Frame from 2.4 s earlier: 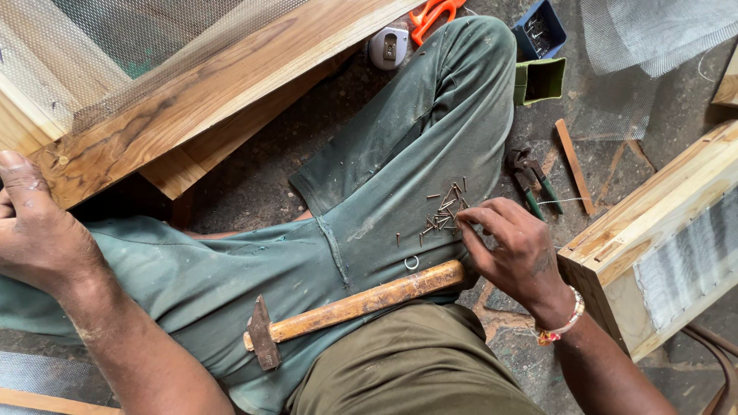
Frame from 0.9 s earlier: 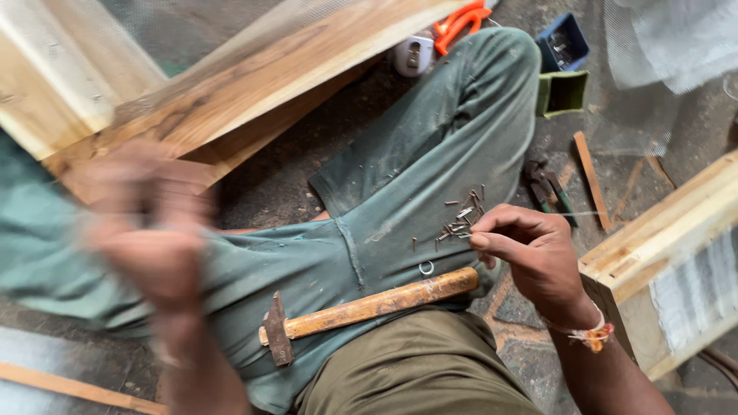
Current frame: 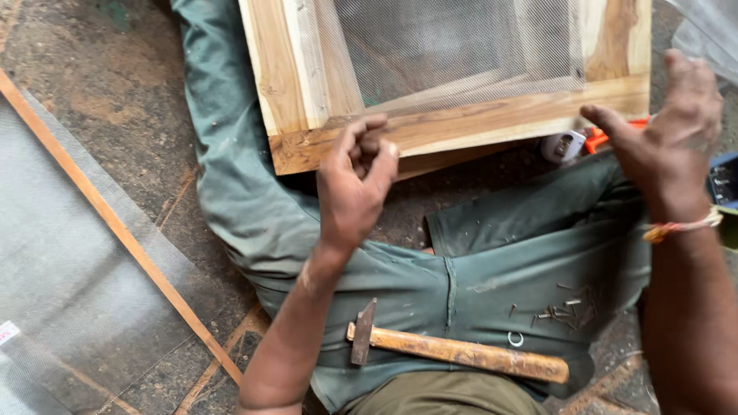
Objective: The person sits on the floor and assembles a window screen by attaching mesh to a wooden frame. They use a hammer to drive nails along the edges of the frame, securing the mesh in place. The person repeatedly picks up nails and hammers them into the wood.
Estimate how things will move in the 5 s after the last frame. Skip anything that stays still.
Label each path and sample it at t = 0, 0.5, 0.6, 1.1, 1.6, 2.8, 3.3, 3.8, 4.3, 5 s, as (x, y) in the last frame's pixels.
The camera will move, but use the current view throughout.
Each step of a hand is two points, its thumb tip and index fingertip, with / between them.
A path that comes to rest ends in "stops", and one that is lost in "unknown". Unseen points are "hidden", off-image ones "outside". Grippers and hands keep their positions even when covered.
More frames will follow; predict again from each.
wooden frame with mesh screen: (450, 52) (456, 34) (462, 36) (462, 41) (461, 45) (456, 42) (452, 36) (437, 14) stops
hammer with wooden handle: (455, 352) (455, 352) (455, 352) (455, 352) (455, 352) (455, 352) (455, 352) (455, 352) (450, 326) (463, 321)
small metal nail: (451, 171) (392, 92) (390, 90) (393, 90) hidden hidden (390, 95) (389, 92) (386, 89) hidden
left hand: (392, 147)/(385, 122) (386, 93)/(385, 90) (384, 90)/(384, 88) (388, 89)/(386, 88) (387, 96)/(386, 90) (387, 94)/(383, 96) (387, 98)/(381, 95) (384, 94)/(380, 95) (380, 89)/(376, 91) (380, 88)/(377, 90)
right hand: (588, 109)/(658, 67) (570, 126)/(598, 107) (572, 127)/(597, 113) (572, 126)/(604, 104) (565, 129)/(587, 104) (567, 124)/(584, 100) (566, 120)/(595, 101) (557, 129)/(616, 97) (402, 347)/(414, 320) (416, 326)/(416, 301)

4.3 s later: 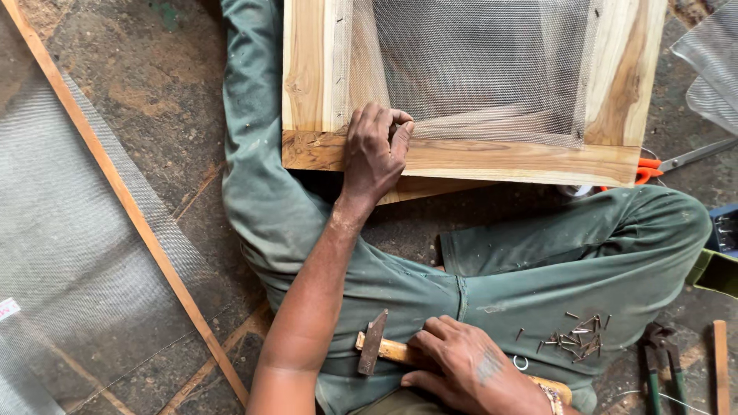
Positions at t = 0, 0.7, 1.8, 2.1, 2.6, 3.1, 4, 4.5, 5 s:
hammer with wooden handle: (459, 367) (477, 363) (481, 154) (484, 161) (497, 170) (489, 161) (519, 163) (487, 165) (482, 268)
left hand: (409, 122)/(404, 123) (408, 121)/(405, 122) (407, 126)/(398, 128) (408, 123)/(400, 125) (377, 113)/(377, 102) (370, 114)/(372, 103) (370, 113)/(371, 100) (369, 115)/(370, 103) (365, 110)/(365, 101)
right hand: (406, 382)/(420, 354) (423, 361)/(426, 336) (451, 149)/(438, 122) (449, 148)/(443, 120) (456, 154)/(443, 121) (445, 137)/(423, 108) (452, 148)/(425, 127) (457, 151)/(431, 134) (452, 253)/(443, 222)

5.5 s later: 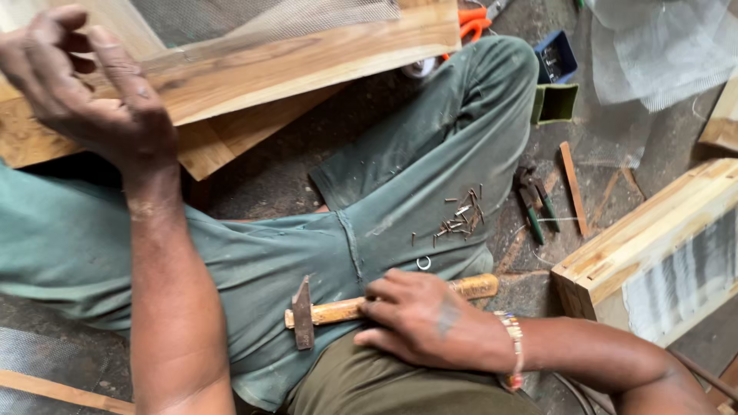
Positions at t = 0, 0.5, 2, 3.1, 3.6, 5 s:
wooden frame with mesh screen: (231, 23) (231, 23) outside outside stops
hammer with wooden handle: (390, 303) (411, 298) stops
small metal nail: hidden (467, 226) hidden (261, 24) (263, 23) (262, 31)
left hand: (95, 38)/(84, 17) (83, 38)/(97, 39) (168, 149)/(171, 137) (256, 22)/(251, 26) (257, 22)/(253, 22) (258, 31)/(252, 36)
right hand: (363, 338)/(363, 304) (471, 234)/(473, 225) (417, 100)/(456, 16) (346, 63)/(328, 17) (340, 53)/(320, 25) (339, 61)/(317, 29)

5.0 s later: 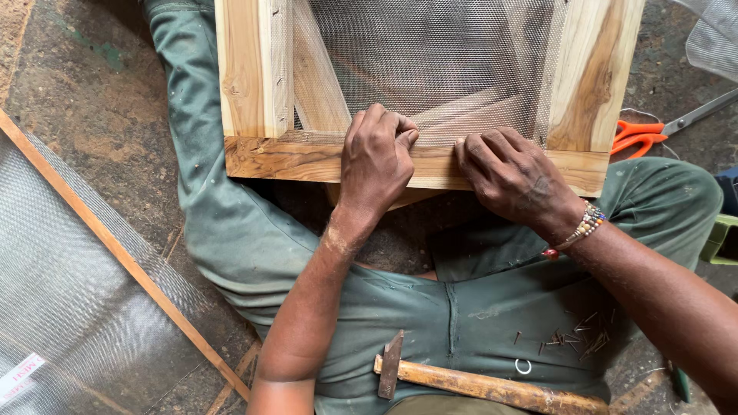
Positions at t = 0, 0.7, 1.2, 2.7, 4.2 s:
hammer with wooden handle: (487, 388) (487, 388) (478, 375) (508, 190) (521, 182)
left hand: (414, 131)/(409, 133) (417, 133)/(411, 133) (413, 133)/(409, 133) (412, 137)/(403, 131) (387, 124)/(387, 104)
right hand: (473, 166)/(462, 141) (443, 265)/(435, 244) (425, 388)/(436, 364) (473, 178)/(463, 144) (487, 158)/(483, 123)

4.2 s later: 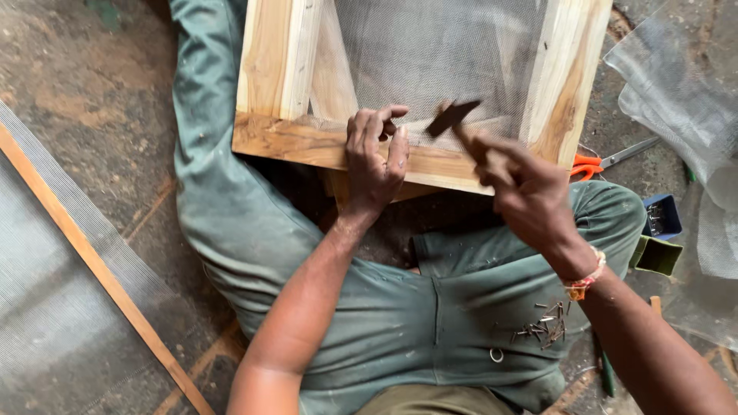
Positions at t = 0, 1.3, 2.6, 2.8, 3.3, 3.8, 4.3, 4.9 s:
wooden frame with mesh screen: (424, 48) (424, 48) (427, 37) (422, 46) (446, 112) stops
hammer with wooden handle: (507, 190) (467, 346) (457, 380) stops
small metal nail: hidden hidden hidden hidden hidden (544, 321) (550, 327) (501, 301)
left hand: (401, 125)/(404, 106) (393, 118)/(394, 101) (327, 108)/(300, 82) (319, 94)/(290, 62) (283, 83)/(258, 52) (292, 82)/(284, 46) (292, 75)/(278, 42) (478, 274)/(487, 265)
right hand: (485, 164)/(483, 134) (437, 346)/(431, 317) (571, 105)/(615, 90) (542, 151)/(593, 143) (586, 252)/(602, 241) (550, 334)/(557, 325) (553, 337)/(560, 331) (506, 311)/(527, 298)

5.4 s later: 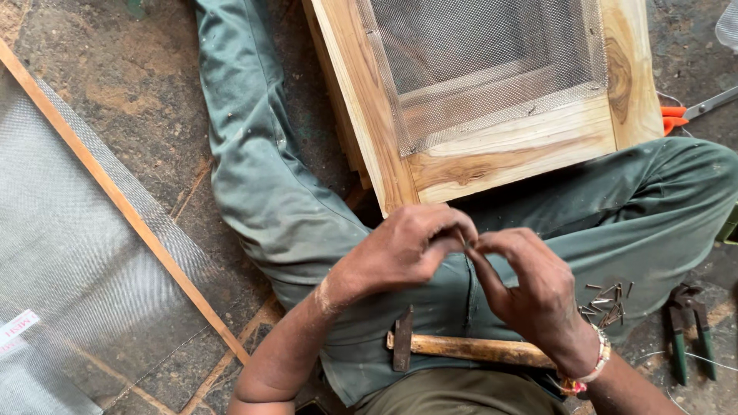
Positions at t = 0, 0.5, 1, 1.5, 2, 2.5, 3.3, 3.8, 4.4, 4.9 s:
wooden frame with mesh screen: (484, 46) (471, 21) (471, 19) (492, 17) (553, 17) stops
hammer with wooden handle: (484, 349) (484, 349) (484, 349) (484, 349) (484, 349) (511, 358) (553, 338) (565, 133) (571, 134) (576, 169)
small metal nail: (465, 242) hidden hidden hidden (466, 110) (458, 119) (451, 123) (447, 126) (451, 127) (455, 128)
left hand: (454, 242)/(469, 230) outside outside (269, 13)/(267, 11) (463, 106)/(466, 100) (458, 117)/(457, 115) (452, 124)/(453, 110) (446, 129)/(444, 97) (446, 126)/(443, 90) (454, 127)/(455, 121)
right hand: (477, 254)/(489, 243) (535, 191)/(603, 105) (546, 186)/(610, 89) (636, 113)/(717, 72) (473, 325)/(478, 280) (454, 370)/(465, 362) (483, 349)/(489, 325) (515, 123)/(519, 90) (509, 125)/(505, 94) (541, 162)/(549, 124)

